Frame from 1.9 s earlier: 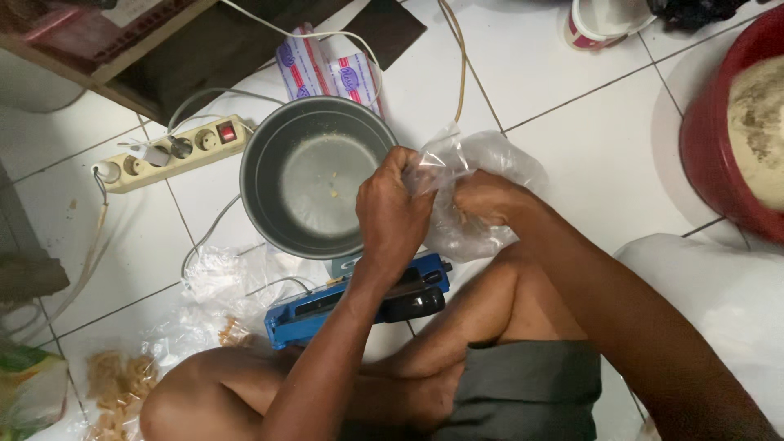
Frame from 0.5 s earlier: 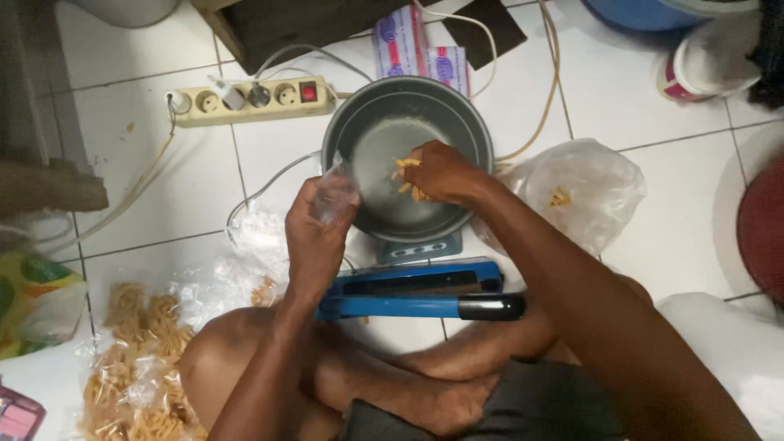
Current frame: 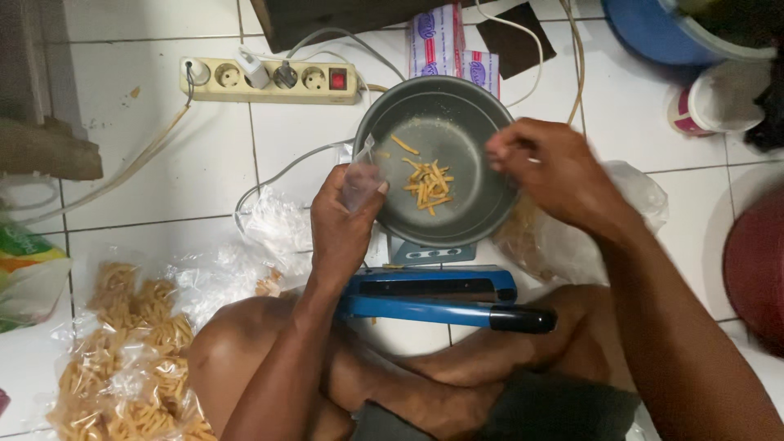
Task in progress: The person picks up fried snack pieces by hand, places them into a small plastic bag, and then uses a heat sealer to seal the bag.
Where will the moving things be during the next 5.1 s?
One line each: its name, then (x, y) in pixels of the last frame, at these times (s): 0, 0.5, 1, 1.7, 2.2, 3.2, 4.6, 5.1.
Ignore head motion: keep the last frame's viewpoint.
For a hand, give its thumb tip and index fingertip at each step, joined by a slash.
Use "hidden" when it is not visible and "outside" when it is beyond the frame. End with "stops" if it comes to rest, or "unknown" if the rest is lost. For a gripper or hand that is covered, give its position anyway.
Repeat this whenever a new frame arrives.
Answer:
small clear plastic bag: (361, 179) (359, 177) (378, 186) (409, 212) (405, 200) (394, 189) stops
large translucent plastic snack bag: (588, 228) (580, 218) (577, 220) (601, 210) stops
left hand: (384, 185)/(374, 171) (379, 182)/(374, 172) (399, 188)/(387, 177) (430, 201)/(418, 182) (418, 210)/(395, 156) (408, 182)/(384, 173) (416, 187)/(396, 179) (414, 185)/(393, 179)
right hand: (505, 155)/(496, 158) (577, 225)/(571, 210) (575, 219)/(579, 208) (425, 238)/(425, 216) (431, 199)/(426, 200) (416, 188)/(419, 177) (448, 181)/(441, 168) (438, 187)/(418, 156)

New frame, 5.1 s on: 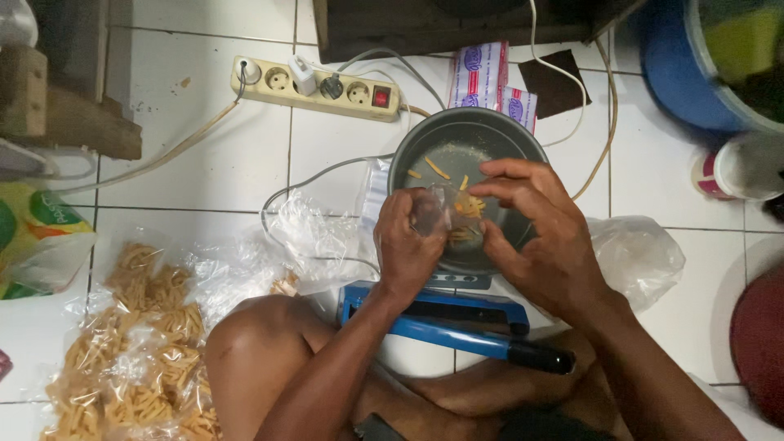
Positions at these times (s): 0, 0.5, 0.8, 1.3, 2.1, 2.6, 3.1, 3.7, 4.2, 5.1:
small clear plastic bag: (435, 211) (437, 215) (443, 206) (445, 179) (440, 200) (426, 179) (427, 188) (447, 201) (449, 195) (433, 200)
handful of fried snack sticks: (467, 208) (461, 213) (455, 211) (455, 211) (455, 211) (455, 211) (455, 211) (440, 212) (434, 209) (424, 215)
left hand: (448, 210)/(430, 201) (453, 209)/(435, 202) (462, 214)/(431, 197) (409, 186)/(423, 181) (416, 187)/(416, 185) (385, 174)/(387, 174) (393, 175)/(393, 175) (413, 187)/(411, 181) (414, 183)/(412, 179) (457, 206)/(431, 178)
right hand: (481, 218)/(469, 186) (470, 218)/(465, 204) (461, 222)/(459, 209) (481, 201)/(475, 189) (461, 223)/(448, 213) (455, 162)/(457, 164) (483, 187)/(480, 174) (472, 211)/(478, 173) (499, 191)/(487, 173) (441, 220)/(438, 208)

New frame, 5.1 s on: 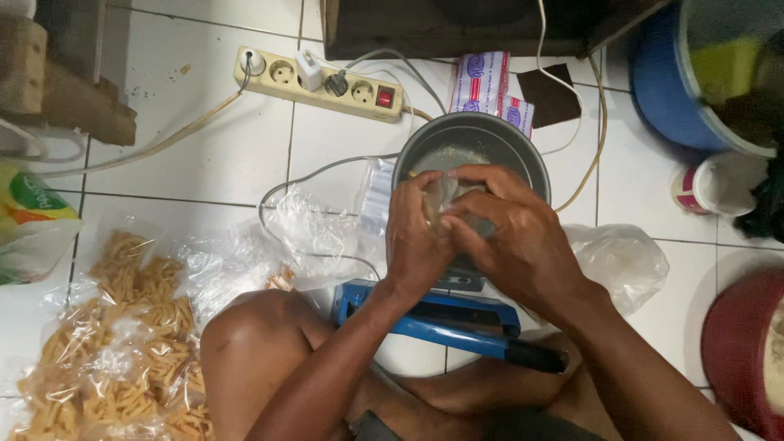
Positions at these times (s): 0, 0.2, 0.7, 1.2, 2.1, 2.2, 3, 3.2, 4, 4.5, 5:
small clear plastic bag: (441, 202) (441, 206) (439, 205) (448, 208) (451, 208) (452, 211) (462, 220) stops
handful of fried snack sticks: (434, 216) (429, 215) (463, 210) (429, 207) (524, 186) (512, 191) (467, 209) (466, 209) (470, 202) (469, 207) (456, 211)
left hand: (463, 208)/(437, 180) (455, 216)/(432, 182) (436, 217)/(424, 181) (468, 204)/(436, 180) (465, 212)/(441, 189) (459, 219)/(442, 193) (478, 235)/(457, 200) (480, 236)/(458, 199) (474, 229)/(455, 200) (480, 231)/(456, 202) (484, 225)/(457, 197)
right hand: (451, 222)/(447, 210) (448, 245)/(449, 202) (487, 210)/(477, 187) (474, 214)/(468, 199) (528, 188)/(531, 165) (502, 197)/(501, 172) (485, 171)/(497, 146) (480, 177)/(492, 157) (490, 187)/(498, 177) (483, 199)/(493, 196) (494, 203)/(494, 187)

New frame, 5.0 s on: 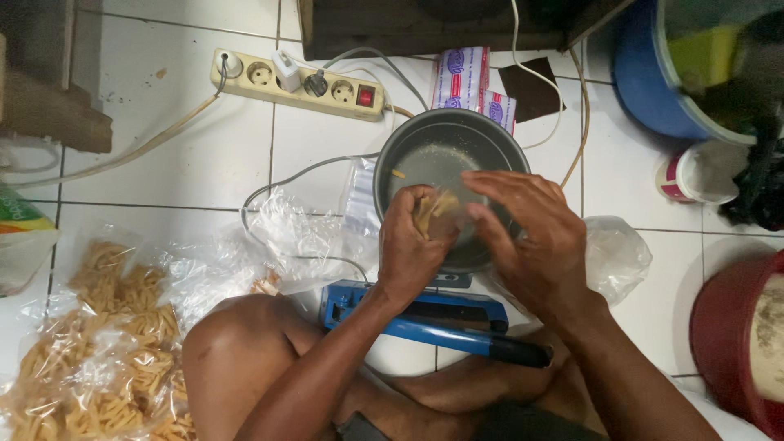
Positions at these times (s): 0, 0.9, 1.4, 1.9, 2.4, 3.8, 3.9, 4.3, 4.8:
small clear plastic bag: (441, 213) (426, 208) (431, 215) (434, 207) (462, 185) (429, 186) (425, 185) (427, 188) (434, 193)
handful of fried snack sticks: (434, 208) (414, 201) (418, 210) (418, 205) (453, 199) (410, 189) (408, 186) (410, 187) (415, 191)
left hand: (465, 221)/(436, 194) (444, 203)/(413, 179) (440, 211)/(417, 185) (446, 212)/(418, 186) (399, 194)/(390, 155) (398, 178)/(400, 173) (402, 178)/(402, 170) (396, 177)/(399, 176) (402, 181)/(406, 178)
right hand: (467, 199)/(467, 182) (476, 197)/(474, 191) (490, 214)/(492, 213) (464, 230)/(454, 181) (494, 192)/(484, 183) (447, 227)/(456, 227) (443, 226)/(452, 226) (468, 208)/(466, 206) (502, 194)/(515, 209)

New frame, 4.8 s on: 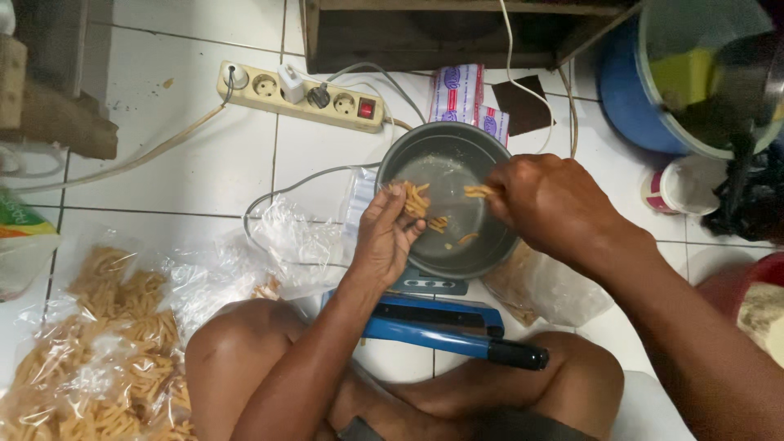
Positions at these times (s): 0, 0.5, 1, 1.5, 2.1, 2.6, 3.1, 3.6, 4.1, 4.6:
small clear plastic bag: (434, 201) (434, 199) (427, 193) (424, 182) (402, 173) (417, 190) (424, 202) (426, 206) (431, 205) (414, 184)
handful of fried snack sticks: (415, 200) (421, 198) (418, 196) (414, 187) (393, 177) (404, 191) (416, 198) (417, 202) (422, 203) (399, 187)
left hand: (402, 190)/(406, 187) (400, 189)/(407, 185) (393, 182)/(414, 181) (402, 189)/(413, 181) (375, 171)/(382, 173) (383, 173)/(395, 176) (393, 178)/(405, 181) (393, 179)/(406, 180) (402, 187)/(419, 186) (372, 171)/(392, 169)
right hand: (499, 202)/(513, 216) (485, 192)/(478, 172) (456, 195)/(455, 191) (445, 184)/(439, 178) (427, 234)/(435, 210) (437, 228)/(446, 226) (495, 213)/(500, 189) (494, 222)/(502, 194) (471, 210)/(473, 188) (451, 232)/(452, 212)

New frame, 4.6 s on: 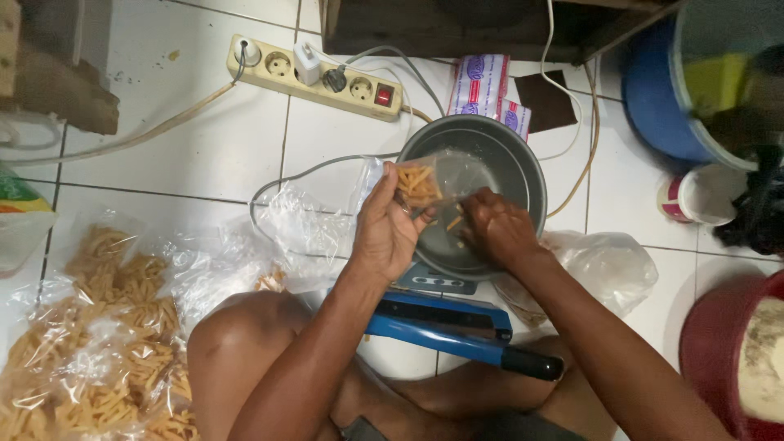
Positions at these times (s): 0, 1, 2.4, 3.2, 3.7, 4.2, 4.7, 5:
small clear plastic bag: (434, 181) (437, 200) (415, 174) (422, 193) (452, 220) (475, 220) (511, 254) (589, 311)
handful of fried snack sticks: (418, 184) (426, 200) (402, 177) (413, 194) (447, 219) (467, 219) (506, 259) (578, 327)
left hand: (391, 166)/(410, 164) (404, 176)/(420, 178) (372, 156)/(393, 156) (387, 169)/(406, 171) (418, 198)/(434, 197) (438, 202)/(445, 197) (456, 216)/(476, 225) (463, 239)/(486, 225)
right hand: (464, 231)/(466, 211) (472, 196)/(478, 182) (420, 197)/(435, 196) (451, 199)/(455, 200) (523, 210)/(533, 201) (553, 248)/(556, 222) (571, 291)/(569, 279) (641, 297)/(640, 291)

